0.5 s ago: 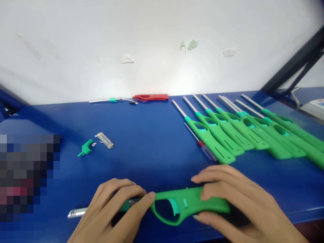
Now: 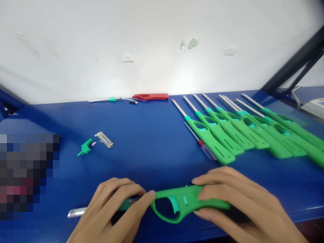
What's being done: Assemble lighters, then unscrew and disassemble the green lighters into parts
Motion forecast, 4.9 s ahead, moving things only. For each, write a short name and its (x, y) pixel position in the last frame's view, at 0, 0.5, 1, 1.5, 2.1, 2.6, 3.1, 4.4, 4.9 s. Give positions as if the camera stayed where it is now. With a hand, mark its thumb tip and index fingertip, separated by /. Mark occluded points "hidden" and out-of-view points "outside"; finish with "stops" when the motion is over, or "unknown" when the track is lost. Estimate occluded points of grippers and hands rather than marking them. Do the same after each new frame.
green lighter with metal nozzle: (167, 206) (167, 205) (168, 202) (168, 194) (167, 198) (169, 203) (169, 202) (170, 206) (169, 209)
green lighter casing half: (190, 199) (189, 199) (188, 196) (186, 187) (185, 190) (191, 205) (188, 204) (189, 212) hidden
right hand: (197, 206)/(201, 201) (201, 206)/(188, 193) (198, 205)/(187, 187) (196, 197)/(185, 181) (193, 192)/(183, 184) (194, 218)/(185, 188) (189, 209)/(183, 190) (187, 214)/(180, 200) (184, 215)/(167, 202)

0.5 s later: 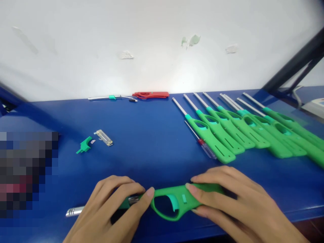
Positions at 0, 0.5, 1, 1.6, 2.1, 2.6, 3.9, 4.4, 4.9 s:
green lighter with metal nozzle: (167, 204) (167, 200) (168, 193) (167, 197) (168, 201) (169, 200) (170, 204) (169, 207) (169, 211)
green lighter casing half: (188, 197) (188, 194) (186, 185) (185, 188) (190, 204) (188, 203) (189, 210) hidden hidden
right hand: (200, 204)/(187, 192) (198, 203)/(187, 186) (196, 195)/(185, 180) (193, 191)/(183, 182) (194, 216)/(185, 187) (189, 207)/(183, 189) (187, 213)/(180, 199) (183, 214)/(166, 200) (194, 223)/(175, 202)

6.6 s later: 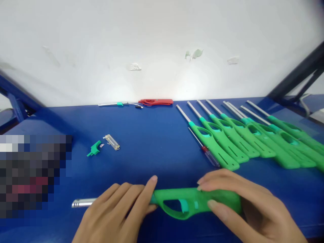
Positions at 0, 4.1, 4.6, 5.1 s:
green lighter with metal nozzle: (172, 201) (169, 193) (167, 193) (165, 193)
green lighter casing half: (195, 202) (188, 194) (186, 194) (183, 195)
small teal plastic trigger piece: (95, 148) (95, 148) (94, 148) (120, 160)
left hand: (143, 201)/(157, 180) (76, 147)/(84, 143) (95, 149)/(96, 145) (123, 168)/(123, 150)

